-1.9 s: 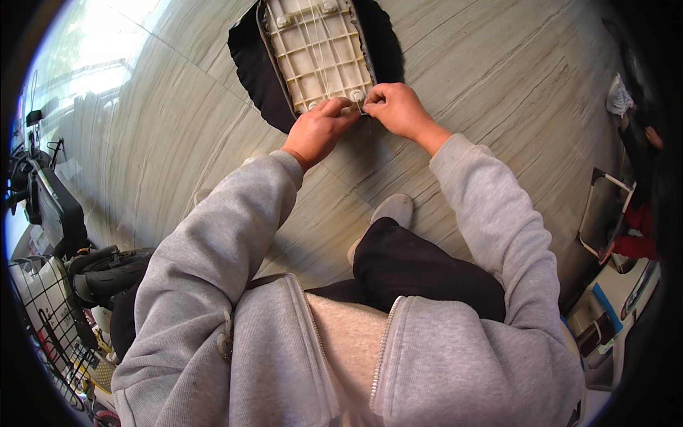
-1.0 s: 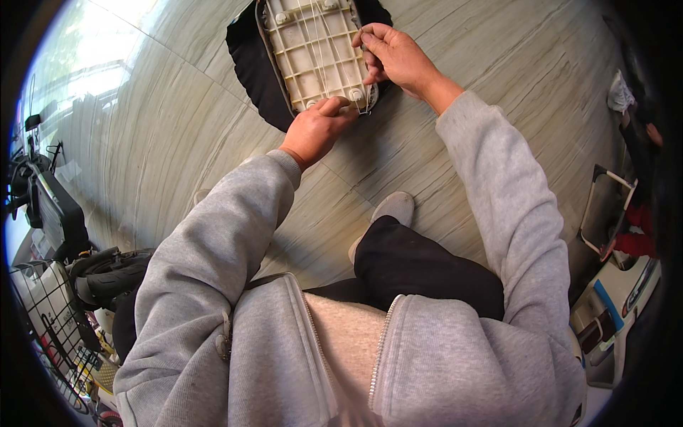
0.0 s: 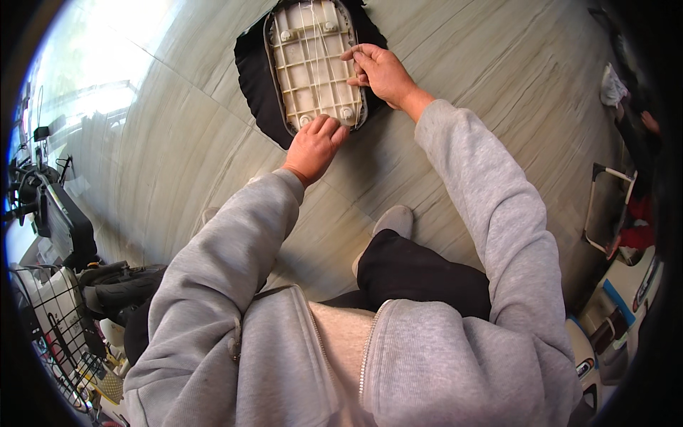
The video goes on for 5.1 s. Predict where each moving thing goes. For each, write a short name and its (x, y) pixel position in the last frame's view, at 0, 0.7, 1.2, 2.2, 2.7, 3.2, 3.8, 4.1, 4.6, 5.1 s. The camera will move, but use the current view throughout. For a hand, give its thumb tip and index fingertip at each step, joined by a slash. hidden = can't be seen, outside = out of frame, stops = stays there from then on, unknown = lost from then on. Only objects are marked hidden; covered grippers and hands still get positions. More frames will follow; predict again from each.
seat with black vinyl cover and cream plastic base: (315, 66) (323, 152) (356, 135) (353, 136) (340, 127) (337, 122) (334, 125) (332, 127) (337, 129) (340, 138)
long needle with white thread: (351, 51) outside (394, 29) (394, 29) (410, 74) (411, 70) (397, 65) (394, 58) (380, 51) (341, 67)
left hand: (336, 140)/(343, 131) (289, 163)/(309, 123) (343, 140)/(379, 85) (345, 151)/(355, 98) (331, 138)/(330, 82) (336, 138)/(332, 81) (333, 140)/(328, 82) (335, 144)/(327, 87) (336, 148)/(322, 89) (325, 158)/(352, 105)
right hand: (353, 54)/(341, 60) outside (393, 40)/(366, 47) (396, 45)/(375, 51) (388, 114)/(399, 108) (386, 97)/(385, 108) (380, 98)/(384, 109) (371, 96)/(375, 103) (365, 85)/(364, 98) (349, 92)/(342, 114)

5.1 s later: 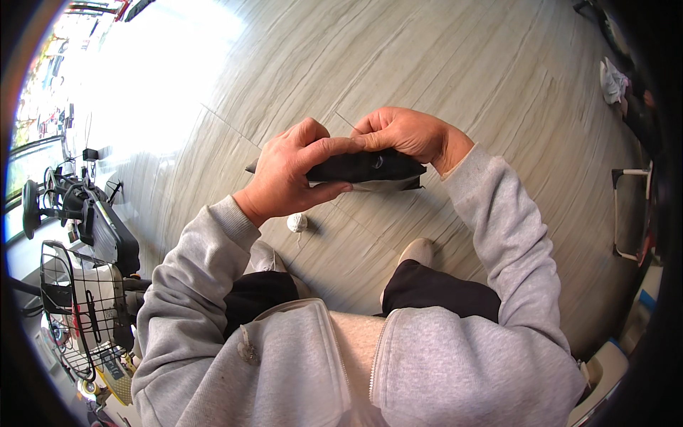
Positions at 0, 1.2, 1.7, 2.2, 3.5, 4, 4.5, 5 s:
seat with black vinyl cover and cream plastic base: (350, 171) (345, 171) (346, 176) (348, 179) (388, 191) stops
long needle with white thread: (347, 121) (360, 123) (352, 126) (347, 140) (405, 133) (419, 113) stops
left hand: (341, 186)/(354, 146) (339, 187)/(339, 145) (341, 196)/(348, 157) (338, 194)/(358, 159) (390, 136)/(392, 134) (312, 144)/(311, 153) (333, 169)/(337, 178) (339, 169)/(335, 178)
right hand: (353, 138)/(351, 154) (369, 157)/(371, 156) (363, 152)/(363, 156) (364, 163)/(362, 165) (414, 125)/(411, 127) (420, 121)/(425, 122) (414, 140)/(420, 156) (415, 143)/(423, 151)

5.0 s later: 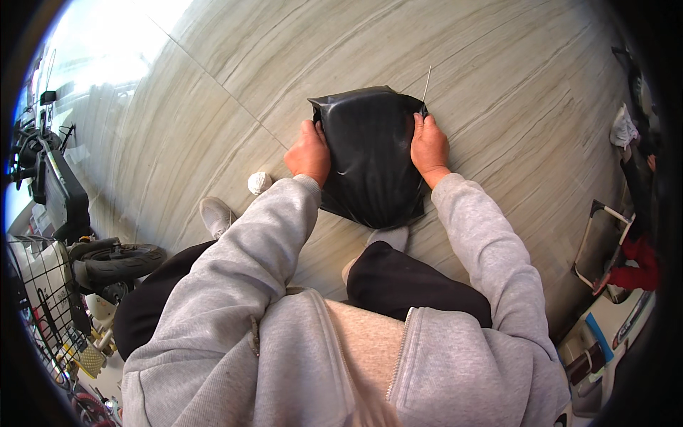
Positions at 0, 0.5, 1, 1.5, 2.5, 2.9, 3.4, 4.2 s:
seat with black vinyl cover and cream plastic base: (369, 156) (370, 156) (369, 163) (368, 163) (371, 169) (373, 171) (375, 176) (370, 178)
left hand: (319, 124)/(311, 133) (321, 123)/(314, 134) (313, 114)/(321, 124) (310, 100)/(335, 107) (338, 116)/(366, 117) (347, 123)/(367, 117) (360, 137)/(374, 123) (359, 132)/(375, 123)
right hand: (414, 114)/(420, 123) (410, 115)/(417, 127) (414, 113)/(413, 130) (427, 105)/(396, 112) (430, 116)/(390, 114) (425, 122)/(393, 123) (419, 124)/(392, 127) (412, 128)/(386, 130)

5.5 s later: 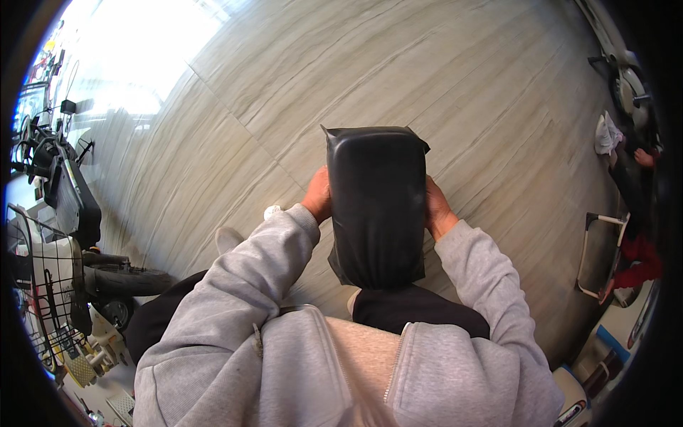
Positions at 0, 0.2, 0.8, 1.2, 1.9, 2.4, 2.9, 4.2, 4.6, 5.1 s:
seat with black vinyl cover and cream plastic base: (377, 203) (372, 201) (363, 190) (361, 186) (340, 154) (371, 173) (375, 177) (378, 165) stops
left hand: (352, 168)/(358, 170) (345, 169)/(350, 168) (329, 163)/(335, 157) (292, 146)/(326, 139) (260, 114)/(288, 110) (327, 215)/(331, 163) (325, 212)/(331, 188) (361, 210)/(348, 170) (364, 194)/(340, 178) (359, 184)/(339, 188)
right hand: (419, 163)/(394, 167) (418, 161)/(391, 164) (405, 163)/(386, 173) (404, 163)/(386, 169) (379, 199)/(391, 166) (384, 219)/(387, 202) (383, 240)/(394, 207) (392, 186)/(404, 187) (382, 181)/(393, 184) (385, 194)/(395, 187)

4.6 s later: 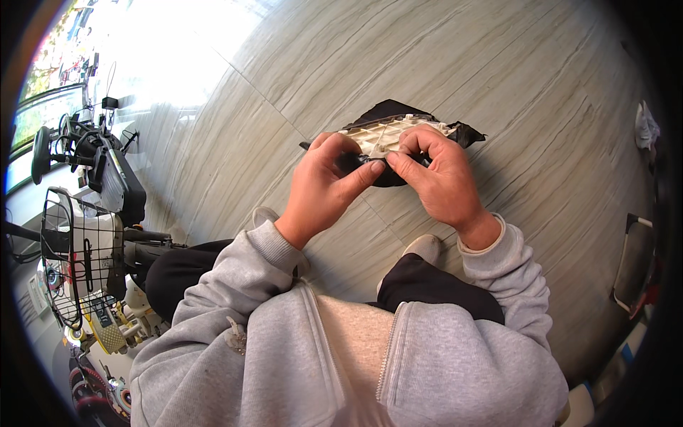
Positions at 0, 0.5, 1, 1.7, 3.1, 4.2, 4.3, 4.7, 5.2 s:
seat with black vinyl cover and cream plastic base: (386, 141) (388, 144) (386, 142) (383, 139) (399, 127) (405, 133) (403, 128) (406, 129) (405, 136)
left hand: (378, 172)/(357, 157) (372, 161)/(355, 165) (373, 170)/(350, 171) (367, 191)/(350, 142) (380, 163)/(384, 128) (380, 166)/(383, 133) (378, 162)/(380, 129) (377, 164)/(382, 131) (376, 168)/(382, 140)
right hand: (394, 157)/(406, 162) (395, 170)/(407, 164) (388, 157)/(398, 156) (378, 152)/(388, 156) (402, 116)/(405, 120) (388, 121)/(404, 127) (389, 101)/(407, 121) (398, 108)/(408, 115) (395, 136)/(408, 131)

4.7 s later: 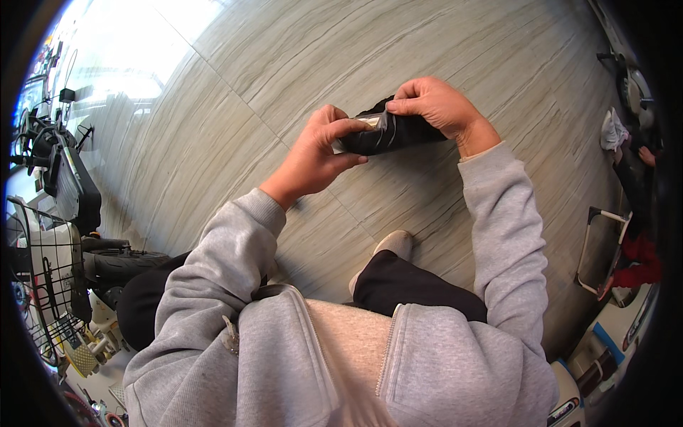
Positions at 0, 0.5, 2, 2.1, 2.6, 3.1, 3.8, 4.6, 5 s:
seat with black vinyl cover and cream plastic base: (393, 127) (388, 134) (401, 129) (394, 133) (400, 140) (409, 152) (369, 102) (367, 108) (364, 106)
left hand: (360, 162)/(368, 128) (358, 166)/(367, 137) (361, 159)/(370, 129) (355, 144)/(361, 119) (354, 148)/(362, 133) (372, 169)/(377, 145) (361, 171)/(381, 156) (346, 176)/(366, 163) (349, 178)/(370, 164)
right hand: (385, 105)/(393, 112) (377, 133)/(390, 129) (391, 96)/(403, 90) (417, 65)/(426, 60) (370, 167)/(355, 136) (391, 158)/(384, 134) (404, 142)/(392, 150) (379, 152)/(379, 145) (369, 144)/(373, 138)

